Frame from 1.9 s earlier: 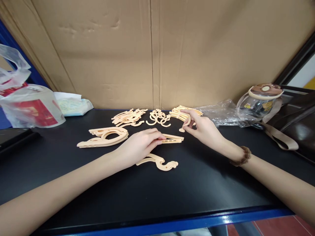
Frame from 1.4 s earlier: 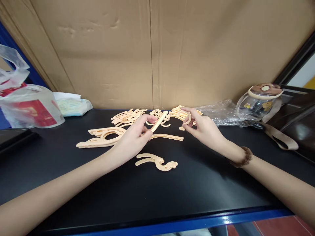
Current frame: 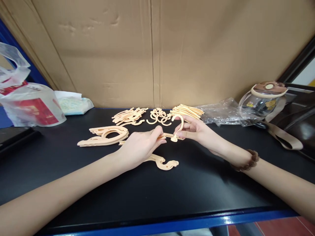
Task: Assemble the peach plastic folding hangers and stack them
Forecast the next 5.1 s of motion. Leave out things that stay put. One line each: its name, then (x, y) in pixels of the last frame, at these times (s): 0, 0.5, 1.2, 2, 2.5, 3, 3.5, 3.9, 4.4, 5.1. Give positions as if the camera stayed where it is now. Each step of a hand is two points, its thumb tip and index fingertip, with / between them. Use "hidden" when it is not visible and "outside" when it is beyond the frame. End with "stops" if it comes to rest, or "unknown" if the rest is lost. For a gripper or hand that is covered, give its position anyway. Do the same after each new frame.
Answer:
peach plastic hanger hook: (182, 121) (178, 124) (173, 130) (170, 134) (170, 135) (170, 136) (177, 130) (156, 108) (159, 109) (161, 116)
peach curved hanger arm: (150, 137) (140, 144) (142, 143) (140, 141) (140, 141) (142, 139) (138, 140) (134, 131) (136, 134) (141, 140)
peach curved hanger arm: (166, 135) (166, 135) (166, 135) (166, 135) (166, 135) (166, 135) (166, 135) (166, 135) (168, 135) (169, 143)
left hand: (163, 139)/(158, 141) (171, 151)/(154, 154) (175, 154)/(154, 158) (174, 155)/(153, 162) (172, 155)/(153, 161) (173, 157)/(154, 161) (169, 147)/(155, 151) (151, 125)/(147, 132) (152, 126)/(149, 133) (160, 133)/(159, 136)
right hand: (177, 135)/(173, 119) (174, 139)/(169, 124) (170, 143)/(166, 126) (166, 149)/(165, 137) (165, 150)/(167, 138) (165, 151)/(166, 138) (166, 143)/(170, 130) (180, 126)/(181, 121) (182, 130)/(178, 135) (173, 140)/(173, 129)

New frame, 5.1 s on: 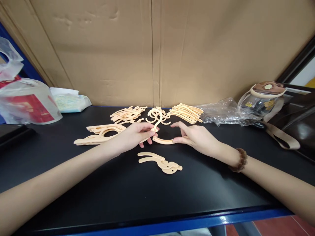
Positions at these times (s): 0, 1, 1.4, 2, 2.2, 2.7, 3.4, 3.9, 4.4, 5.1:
peach plastic hanger hook: (161, 115) (164, 116) (169, 120) (170, 122) (171, 123) (172, 124) (172, 125) (174, 127) (169, 121) (174, 104)
peach curved hanger arm: (140, 138) (143, 140) (146, 145) (146, 146) (146, 147) (146, 146) (145, 146) (146, 145) (145, 141) (157, 128)
peach curved hanger arm: (169, 142) (174, 135) (175, 136) (177, 136) (177, 137) (177, 140) (175, 141) (176, 141) (175, 141) (179, 127)
left hand: (160, 132)/(159, 134) (162, 131)/(164, 136) (164, 139)/(168, 141) (163, 139)/(168, 142) (164, 140)/(167, 143) (164, 141)/(164, 147) (161, 141)/(163, 148) (164, 144)/(164, 151) (163, 141)/(164, 147) (156, 131)/(159, 131)
right hand: (172, 139)/(173, 128) (172, 137)/(173, 138) (173, 139)/(171, 139) (173, 141)/(171, 140) (172, 142)/(170, 140) (172, 144)/(168, 141) (172, 146)/(169, 144) (172, 147)/(171, 144) (171, 143)/(173, 143) (178, 125)/(182, 134)

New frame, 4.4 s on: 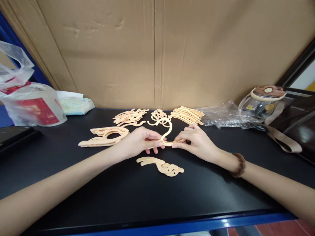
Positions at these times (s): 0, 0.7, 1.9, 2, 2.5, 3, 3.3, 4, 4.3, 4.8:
peach plastic hanger hook: (170, 124) (176, 107) (183, 129) (183, 130) (185, 130) stops
peach curved hanger arm: (148, 144) (159, 131) (169, 149) (173, 148) (171, 149) (173, 149) (169, 150) (167, 148) (166, 148) (166, 144)
peach curved hanger arm: (176, 144) (181, 130) (207, 146) (207, 147) hidden hidden hidden hidden hidden hidden
peach notched hanger end piece: (159, 162) (159, 162) (159, 162) (159, 162) (159, 162) (162, 160) (152, 147) (141, 146) (138, 139) (138, 135)
left hand: (165, 144)/(165, 149) (158, 133)/(161, 133) (169, 150)/(172, 148) (168, 149)/(172, 149) (178, 183)/(171, 153) (174, 160)/(163, 162) (168, 143)/(159, 149) (153, 130)/(145, 140) (152, 136)/(138, 146) (154, 133)/(143, 141)
right hand: (172, 146)/(175, 145) (179, 128)/(184, 137) (172, 147)/(170, 144) (171, 152)/(170, 145) (173, 154)/(169, 149) (172, 154)/(167, 151) (172, 153)/(167, 150) (173, 152)/(166, 147) (172, 151)/(167, 148) (172, 147)/(169, 147)

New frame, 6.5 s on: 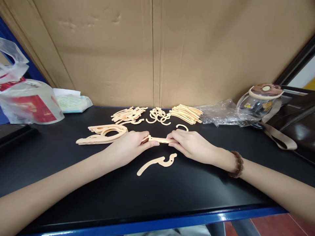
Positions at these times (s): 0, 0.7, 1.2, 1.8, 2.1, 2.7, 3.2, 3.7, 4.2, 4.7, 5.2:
peach plastic hanger hook: (184, 126) (184, 126) (184, 125) (182, 126) (182, 126) (182, 126) (174, 124) (175, 126) (173, 128) (161, 135) (160, 135)
peach curved hanger arm: (164, 141) (165, 143) (165, 143) (164, 144) (163, 144) (163, 144) (161, 143) (159, 144) (159, 147) (154, 145) (152, 145)
peach notched hanger end piece: (138, 140) (138, 143) (138, 143) (138, 144) (138, 144) (140, 144) (136, 138) (134, 134) (140, 130) (145, 127) hidden
left hand: (159, 142)/(142, 147) (156, 144)/(142, 149) (156, 144)/(143, 151) (156, 146)/(139, 153) (155, 146)/(139, 154) (150, 146)/(144, 145) (139, 138)/(144, 148) (147, 133)/(133, 138) (155, 149)/(161, 143) (142, 137)/(152, 138) (152, 139)/(150, 140)
right hand: (170, 144)/(169, 143) (170, 146)/(170, 145) (169, 146)/(170, 146) (170, 146)/(166, 146) (170, 146)/(165, 145) (170, 146)/(164, 144) (174, 141)/(171, 136) (176, 138)/(171, 137) (174, 141)/(171, 140) (170, 152)/(166, 148) (167, 164)/(162, 158)

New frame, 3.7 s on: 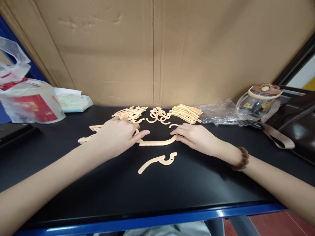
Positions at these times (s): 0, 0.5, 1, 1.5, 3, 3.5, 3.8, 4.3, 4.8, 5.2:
peach plastic hanger hook: (175, 125) (173, 127) (162, 134) (160, 134) hidden (145, 134) (145, 133) (145, 132) (144, 135) (145, 135)
peach curved hanger arm: (159, 143) (160, 146) (155, 144) (152, 144) (136, 140) (128, 134) (129, 134) (129, 134) (123, 136) (123, 135)
peach curved hanger arm: hidden hidden (180, 142) (179, 145) (155, 161) (153, 158) (153, 154) (152, 151) (152, 155) (152, 156)
peach notched hanger end piece: (135, 133) (141, 129) (146, 126) hidden (146, 134) (135, 126) (136, 126) (136, 126) (128, 125) (128, 124)
peach notched hanger end piece: (160, 159) (160, 159) (160, 159) (159, 161) (186, 146) (186, 148) (185, 152) (184, 150) (183, 154) (184, 154)
left hand: (148, 132)/(134, 137) (156, 148)/(162, 142) (143, 136)/(153, 137) (153, 138)/(150, 139) (163, 162)/(164, 161) (159, 164)/(157, 159) (169, 156)/(158, 156) (168, 152)/(158, 153) (171, 156)/(161, 158) (173, 157)/(161, 157)
right hand: (176, 137)/(171, 136) (175, 140)/(171, 139) (170, 151)/(167, 146) (168, 162)/(163, 157) (191, 147)/(186, 148) (180, 142)/(190, 150) (178, 146)/(190, 155) (172, 140)/(186, 156) (174, 146)/(187, 157) (176, 147)/(184, 155)

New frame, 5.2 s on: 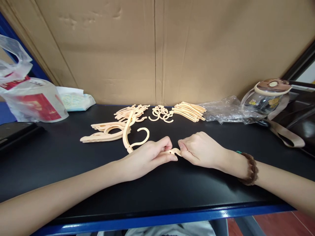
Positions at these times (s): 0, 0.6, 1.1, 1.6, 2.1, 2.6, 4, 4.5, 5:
peach plastic hanger hook: (148, 133) (150, 135) (151, 135) (154, 132) (155, 131) (163, 139) (174, 151) (167, 143) (137, 118)
peach curved hanger arm: (125, 134) (130, 134) (130, 134) (138, 131) (138, 133) (144, 137) (159, 157) (163, 160) (135, 126)
peach curved hanger arm: (155, 155) (157, 156) (158, 156) (172, 154) (180, 150) (175, 151) (177, 150) (175, 143) (140, 116)
peach notched hanger end piece: (130, 122) (136, 125) (136, 126) (143, 127) (141, 130) (141, 131) (154, 147) (153, 151) (122, 123)
peach notched hanger end piece: (188, 153) (188, 153) (189, 155) (197, 142) (202, 136) (178, 141) (166, 140) (159, 143) (126, 118)
left hand: (177, 156)/(164, 156) (178, 158)/(167, 152) (179, 160)/(167, 154) (170, 159)/(171, 151) (163, 150)/(176, 154) (164, 148)/(174, 137) (165, 168)/(170, 135) (168, 170)/(170, 140) (133, 131)/(132, 115)
right hand: (179, 145)/(187, 154) (181, 146)/(188, 150) (181, 150)/(188, 155) (194, 143)/(193, 144) (198, 125)/(202, 127) (179, 142)/(175, 135) (176, 146)/(164, 132) (175, 150)/(164, 132) (180, 133)/(175, 123)

